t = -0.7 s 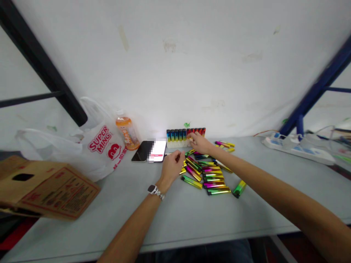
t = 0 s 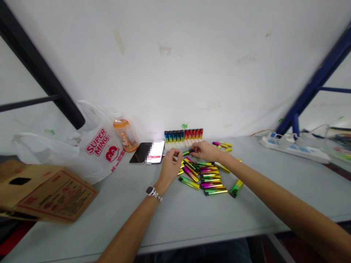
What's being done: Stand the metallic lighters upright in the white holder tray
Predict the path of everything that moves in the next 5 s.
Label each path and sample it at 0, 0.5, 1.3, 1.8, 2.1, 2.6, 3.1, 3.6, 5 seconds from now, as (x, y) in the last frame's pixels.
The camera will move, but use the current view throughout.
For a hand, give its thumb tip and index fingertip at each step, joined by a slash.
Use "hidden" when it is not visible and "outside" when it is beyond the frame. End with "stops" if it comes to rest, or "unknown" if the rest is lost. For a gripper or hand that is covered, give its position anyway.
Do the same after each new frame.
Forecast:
blue and gold metallic lighter: (188, 153) (202, 151) (203, 157) (204, 156) (204, 156) (200, 154) (194, 145) (186, 136) (187, 135)
left hand: (181, 153)/(182, 156) (183, 153)/(184, 158) (184, 154)/(185, 161) stops
right hand: (191, 155)/(193, 154) (203, 140)/(199, 152) (203, 149)/(200, 159) (206, 144)/(202, 159) (205, 148)/(203, 157) (202, 143)/(195, 153) (191, 138)/(191, 140) (187, 133)/(186, 132) (198, 140)/(193, 131)

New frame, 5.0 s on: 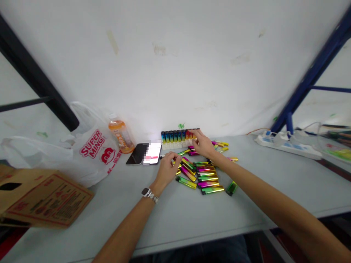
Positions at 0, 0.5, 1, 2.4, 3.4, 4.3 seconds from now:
blue and gold metallic lighter: (216, 157) (216, 157) (216, 154) (194, 156) stops
left hand: (180, 156)/(180, 162) (204, 156)/(204, 158) (210, 154)/(210, 155) (193, 147)/(196, 161) (191, 148)/(194, 160) (185, 145)/(197, 157)
right hand: (195, 140)/(189, 131) (222, 157)/(219, 156) (224, 163)/(223, 162) (199, 156)/(203, 165) (199, 156)/(204, 164) (195, 154)/(195, 151)

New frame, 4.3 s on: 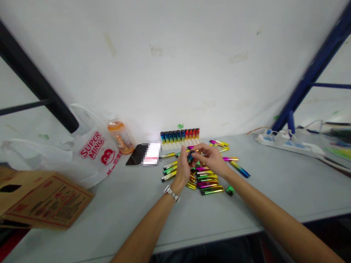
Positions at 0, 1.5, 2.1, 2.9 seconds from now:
blue and gold metallic lighter: (190, 157) (186, 135) stops
left hand: (182, 145)/(195, 158) (174, 152)/(181, 162) (177, 152)/(183, 162) (188, 151)/(190, 160)
right hand: (192, 155)/(193, 152) (190, 133)/(185, 132) (199, 141)/(194, 140) (210, 151)/(208, 150)

